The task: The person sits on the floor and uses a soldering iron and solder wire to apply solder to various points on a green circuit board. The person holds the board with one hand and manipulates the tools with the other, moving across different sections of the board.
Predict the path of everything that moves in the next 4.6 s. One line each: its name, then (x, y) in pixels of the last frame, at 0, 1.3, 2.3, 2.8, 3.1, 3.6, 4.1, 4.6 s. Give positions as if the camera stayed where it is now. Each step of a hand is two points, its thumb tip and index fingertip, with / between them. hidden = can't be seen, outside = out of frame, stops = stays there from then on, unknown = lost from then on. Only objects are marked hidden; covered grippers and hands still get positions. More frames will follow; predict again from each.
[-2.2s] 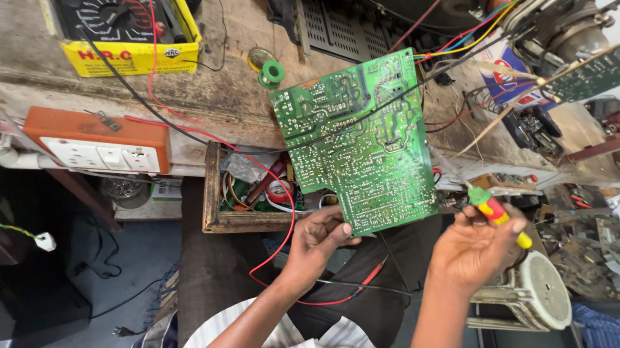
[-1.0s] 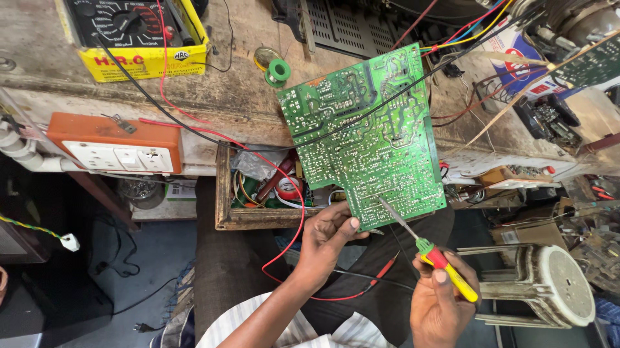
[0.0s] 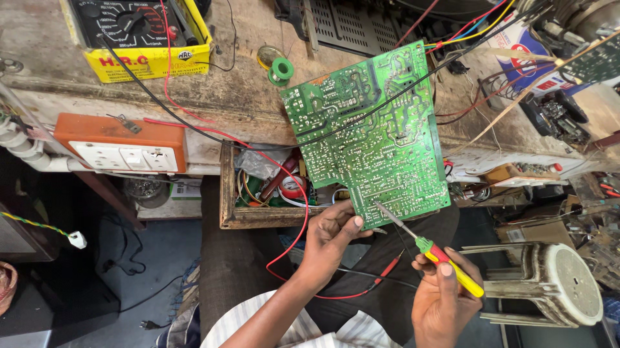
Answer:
green circuit board: (372, 136) (361, 101) (360, 91) (360, 91) (359, 90) (354, 79) (356, 77) (351, 68)
yellow and red soldering iron: (433, 251) (404, 205) (399, 195) (399, 195) (399, 195) (396, 187) (397, 184) (395, 180)
left hand: (358, 218)/(364, 201) (342, 200)/(352, 179) (339, 195)/(350, 174) (339, 195)/(350, 174) (338, 194)/(349, 173) (333, 189)/(345, 168) (333, 188)/(345, 166) (327, 183)/(340, 161)
right hand: (447, 266)/(449, 253) (418, 221)/(427, 207) (412, 212)/(423, 194) (412, 211)/(421, 198) (412, 209)/(421, 194) (411, 202)/(418, 188) (413, 198)/(422, 180) (411, 195)/(417, 182)

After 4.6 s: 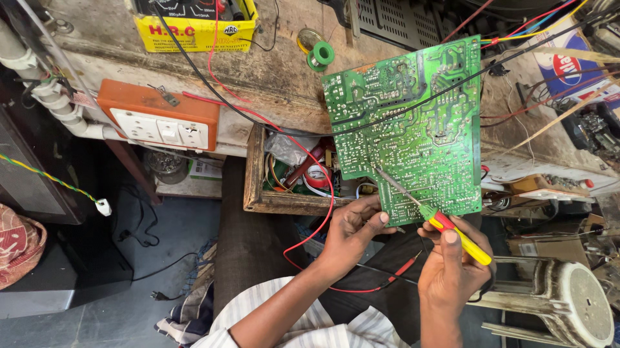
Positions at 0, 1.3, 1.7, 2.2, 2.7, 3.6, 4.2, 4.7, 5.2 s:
green circuit board: (411, 130) (408, 120) (408, 117) (408, 115) stops
yellow and red soldering iron: (437, 218) (436, 211) (453, 190) (461, 163) (461, 170) (456, 178) stops
left hand: (384, 214)/(393, 196) (381, 208)/(390, 190) (380, 206)/(390, 187) (381, 205)/(390, 185) stops
right hand: (450, 232)/(453, 221) (450, 224)/(455, 212) (477, 200)/(472, 187) (492, 163)/(480, 158) (492, 173)/(482, 167) (481, 183)/(472, 175) (481, 189)/(474, 180) stops

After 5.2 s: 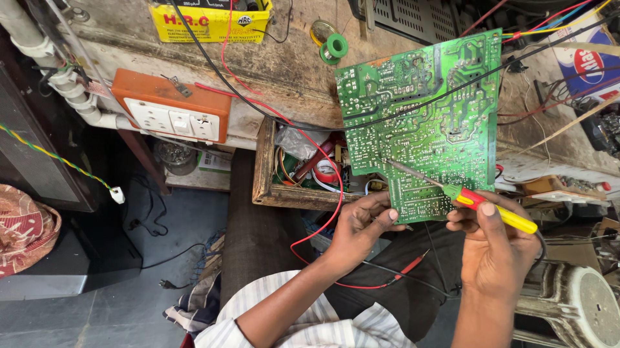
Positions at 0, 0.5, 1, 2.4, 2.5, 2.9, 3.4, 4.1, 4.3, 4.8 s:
yellow and red soldering iron: (465, 196) (466, 198) (471, 199) (456, 205) (456, 205) (455, 205) (454, 204) (454, 204) (458, 204) (461, 207)
right hand: (488, 207)/(480, 197) (489, 207)/(481, 197) (496, 210)/(487, 200) (480, 215)/(471, 205) (480, 215)/(472, 206) (480, 215)/(471, 205) (479, 215)/(469, 205) (479, 214)/(471, 205) (481, 216)/(472, 206) (484, 219)/(475, 207)

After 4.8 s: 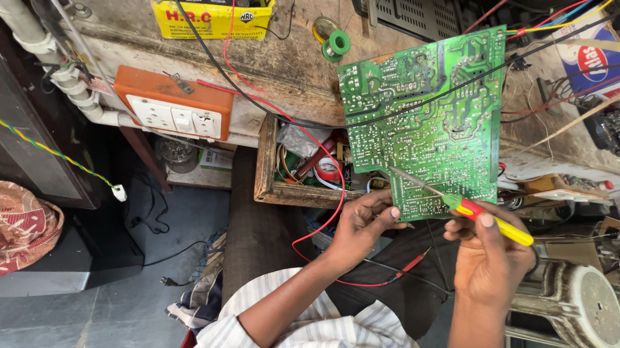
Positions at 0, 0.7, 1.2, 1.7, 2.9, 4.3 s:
green circuit board: (427, 123) (423, 127) (420, 123) (420, 119) (418, 107) (420, 103)
yellow and red soldering iron: (463, 206) (474, 273) (461, 269) (458, 272) (450, 264) (448, 265)
right hand: (486, 218)/(477, 206) (499, 288)/(491, 281) (483, 288)/(478, 268) (467, 293)/(470, 269) (461, 282)/(463, 261) (460, 286)/(463, 262)

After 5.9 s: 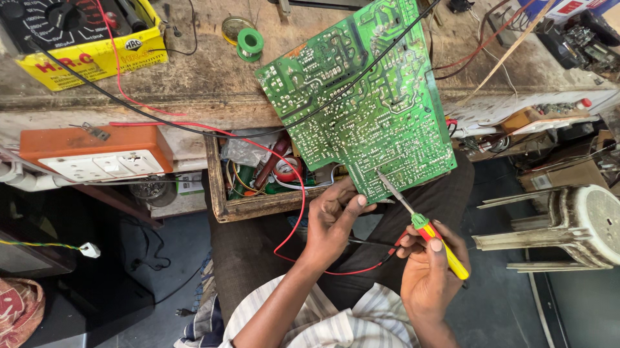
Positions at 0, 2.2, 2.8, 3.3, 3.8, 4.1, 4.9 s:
green circuit board: (362, 100) hidden (377, 116) stops
yellow and red soldering iron: (425, 229) hidden (455, 200) (461, 210) (409, 213) (446, 213) (427, 201)
green solder wire spool: (249, 44) hidden (255, 41) (341, 140) (375, 210) (343, 165) (355, 161)

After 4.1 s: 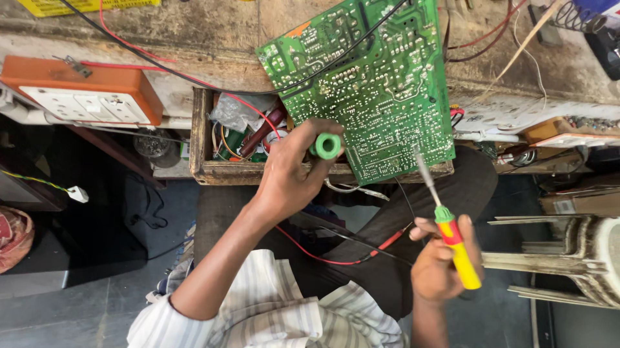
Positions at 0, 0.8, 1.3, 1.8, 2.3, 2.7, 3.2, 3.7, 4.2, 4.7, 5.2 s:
yellow and red soldering iron: (448, 224) (431, 207) stops
green solder wire spool: (325, 147) (341, 145) (343, 146) stops
left hand: (332, 157)/(337, 128) (344, 157)/(350, 128) (344, 157)/(353, 128) (345, 156)/(355, 128) (346, 156)/(355, 130) (345, 158)/(355, 130) (345, 157)/(356, 130) stops
right hand: (448, 254)/(459, 225) (442, 223)/(444, 202) (444, 224)/(446, 203) (444, 223)/(445, 202) stops

